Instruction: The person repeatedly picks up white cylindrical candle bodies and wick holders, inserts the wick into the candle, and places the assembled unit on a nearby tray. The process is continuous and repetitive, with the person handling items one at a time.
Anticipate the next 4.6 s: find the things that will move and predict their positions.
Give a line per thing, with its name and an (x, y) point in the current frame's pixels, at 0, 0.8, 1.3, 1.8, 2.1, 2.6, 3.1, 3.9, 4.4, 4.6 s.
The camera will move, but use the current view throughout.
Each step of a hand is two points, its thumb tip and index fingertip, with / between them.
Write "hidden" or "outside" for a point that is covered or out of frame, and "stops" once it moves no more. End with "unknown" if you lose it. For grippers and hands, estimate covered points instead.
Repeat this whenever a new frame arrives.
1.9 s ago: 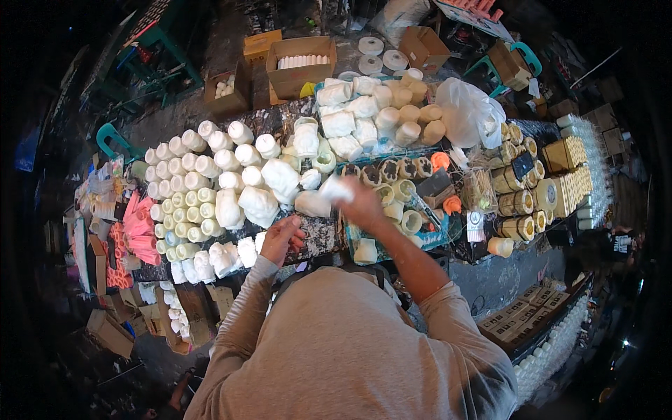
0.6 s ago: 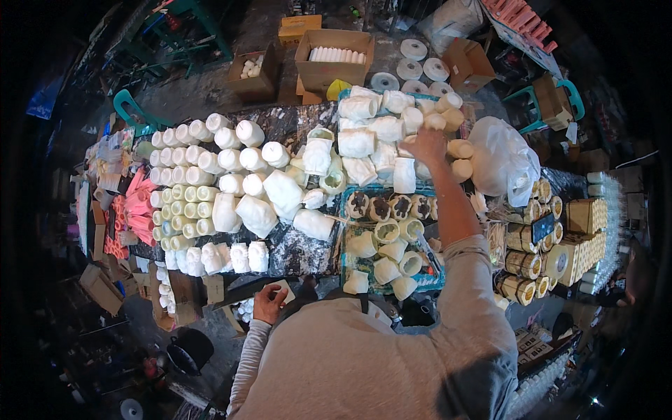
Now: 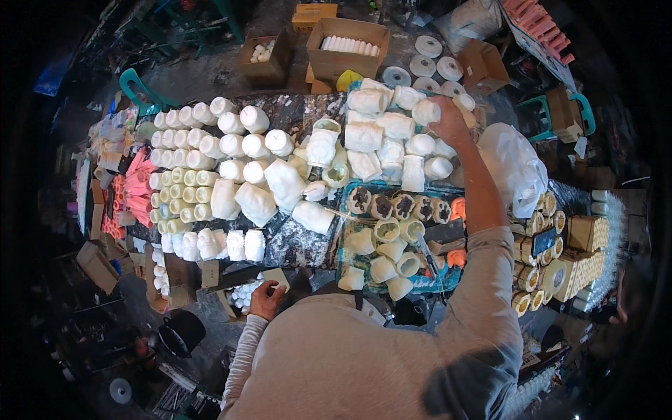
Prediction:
white flexible candle mold: (425, 112) (297, 267) (296, 276) (306, 261) (299, 242) (290, 239) (289, 242) (295, 250) (301, 250) (303, 250)
left hand: (284, 287)/(277, 285) (293, 256)/(301, 252) (299, 260)/(308, 258) (298, 246)/(309, 246) (296, 246)/(297, 234) (279, 235)/(282, 227) (280, 239)/(284, 229) (287, 248)/(288, 245) stops
right hand: (431, 124)/(433, 102) (289, 284)/(296, 264) (298, 277)/(290, 270) (312, 265)/(312, 256) (301, 246)/(305, 245) (296, 242)/(299, 243) (293, 242)/(297, 242) (303, 247)/(308, 250) (314, 246)/(318, 249) (317, 246)/(321, 252)

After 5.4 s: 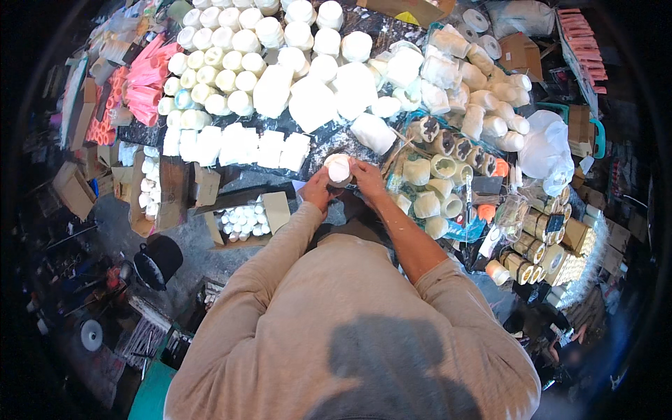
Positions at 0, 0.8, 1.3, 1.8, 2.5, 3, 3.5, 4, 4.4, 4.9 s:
white flexible candle mold: (337, 168) (349, 133) (364, 146) (360, 162) (372, 160) (383, 168) (355, 154) (386, 147) (364, 164) (391, 175)
left hand: (324, 169)/(332, 168) (312, 113)/(326, 109) (321, 114)/(348, 104) (335, 136)/(351, 116) (342, 105)/(355, 118) (359, 113)/(389, 115) (329, 102)/(345, 111) (334, 96)/(378, 99) (334, 80)/(371, 105) (372, 108)/(379, 132)
right hand: (350, 162)/(345, 160) (385, 118)/(372, 119) (397, 160)/(382, 102) (410, 143)/(383, 119) (412, 156)/(396, 122) (440, 158)/(420, 126) (395, 153)/(381, 114) (433, 151)/(429, 134) (427, 149)/(414, 141) (435, 175)/(420, 134)

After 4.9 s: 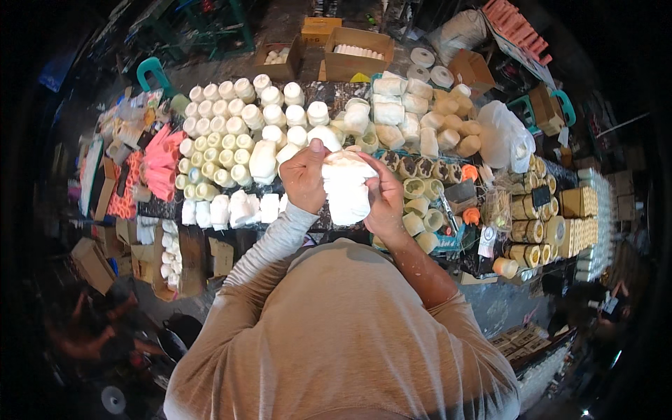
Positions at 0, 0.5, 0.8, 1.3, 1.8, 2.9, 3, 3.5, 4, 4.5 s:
white flexible candle mold: (345, 186) (358, 183) (358, 207) (361, 199) (339, 190) (238, 183) (241, 207) (261, 268) (266, 251) (304, 230)
white molded candle: hidden hidden hidden hidden (346, 226) (324, 217) (309, 213) (264, 199) (260, 193) (260, 193)
left hand: (317, 144)/(332, 162) (336, 162)/(349, 161) (346, 181)/(346, 187) (347, 166)/(354, 183) (329, 163)/(329, 181) (209, 160)/(220, 180) (211, 184)/(223, 198) (233, 248)/(232, 253) (239, 235)/(238, 235) (282, 205)/(281, 205)
right hand: (372, 173)/(358, 153) (381, 154)/(363, 156) (375, 168)/(358, 174) (381, 156)/(364, 167) (333, 230)/(345, 170) (317, 218)/(321, 208) (303, 213)/(305, 207) (260, 202)/(266, 197) (272, 203)/(283, 188) (299, 240)/(291, 214)

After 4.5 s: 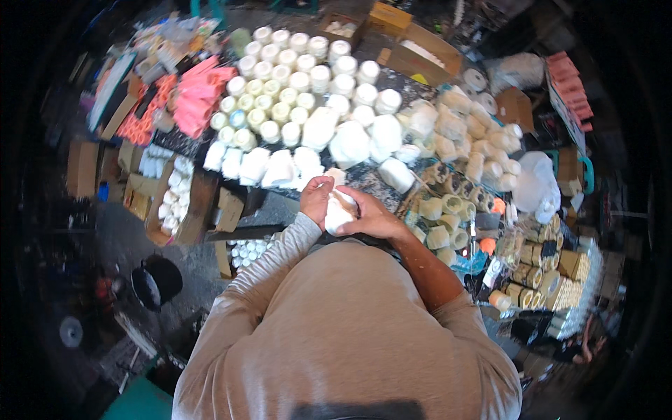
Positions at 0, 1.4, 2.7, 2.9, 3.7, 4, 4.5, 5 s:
white flexible candle mold: (339, 211) (407, 183) (469, 127) stops
white flexible candle mold: (492, 170) (492, 170) (485, 153) (481, 154) (377, 198) (369, 194) (367, 192) (364, 189)
left hand: (329, 179)/(327, 179) (409, 194)/(416, 179) (358, 227)/(353, 215) (359, 226)/(354, 213) (377, 224)/(362, 194) (367, 197)/(358, 190) (360, 192)/(354, 193) (351, 188)/(349, 190)
right hand: (342, 222)/(339, 192) (418, 194)/(428, 183) (473, 157)/(483, 149) (469, 162)/(480, 154) (375, 211)/(382, 199) (375, 193)/(371, 192) (372, 195)/(375, 190) (370, 191)/(369, 192)

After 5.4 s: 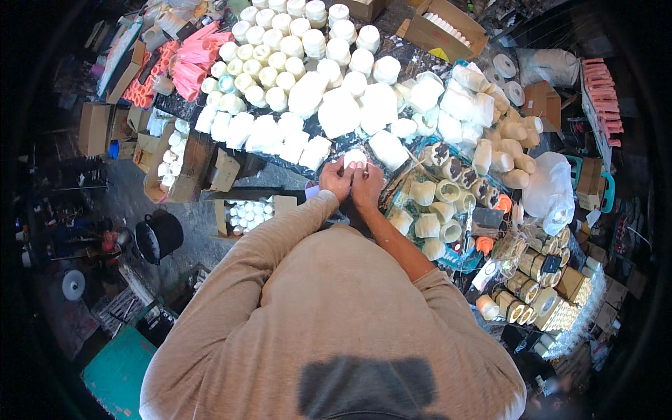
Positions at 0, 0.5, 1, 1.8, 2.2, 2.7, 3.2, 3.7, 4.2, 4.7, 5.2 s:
white flexible candle mold: (355, 161) (350, 160) (351, 162) (350, 163) (351, 162) (355, 166) (365, 166) (357, 162) (353, 132) (354, 115) (380, 124)
left hand: (349, 164)/(341, 159) (340, 156)/(342, 157) (333, 155)/(333, 163) (340, 167)/(341, 169) (344, 159)/(342, 164) (342, 163)/(339, 170) (345, 164)/(345, 164) (337, 159)/(345, 146) (321, 120)/(333, 108) (316, 80)/(344, 80) (340, 91)/(363, 91)
right hand: (359, 164)/(363, 163) (360, 163)/(361, 164) (366, 164)/(364, 169) (358, 163)/(363, 154) (358, 166)/(363, 157) (374, 164)/(369, 169) (376, 166)/(372, 168) (376, 157)/(368, 151) (372, 146)/(379, 106) (394, 105)/(379, 99) (414, 111)/(402, 103)

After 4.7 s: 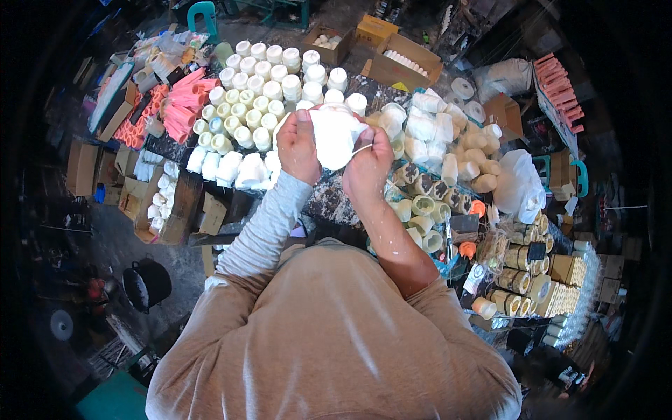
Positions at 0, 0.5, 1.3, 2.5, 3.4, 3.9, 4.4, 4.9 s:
white flexible candle mold: (334, 136) (355, 145) (346, 160) (338, 185) (328, 155) (316, 158) (326, 171) (318, 163)
left hand: (303, 109)/(324, 110) (321, 119)/(339, 120) (337, 130)/(349, 126) (322, 155)/(337, 155) (293, 129)/(316, 135) (292, 125)/(312, 134) (304, 137)/(318, 149) (295, 128)/(311, 135)
right hand: (365, 127)/(352, 124) (381, 132)/(371, 127) (368, 139)/(356, 131) (349, 156)/(345, 162) (364, 139)/(347, 140) (343, 148)/(337, 130) (371, 148)/(356, 155) (336, 166)/(351, 140)

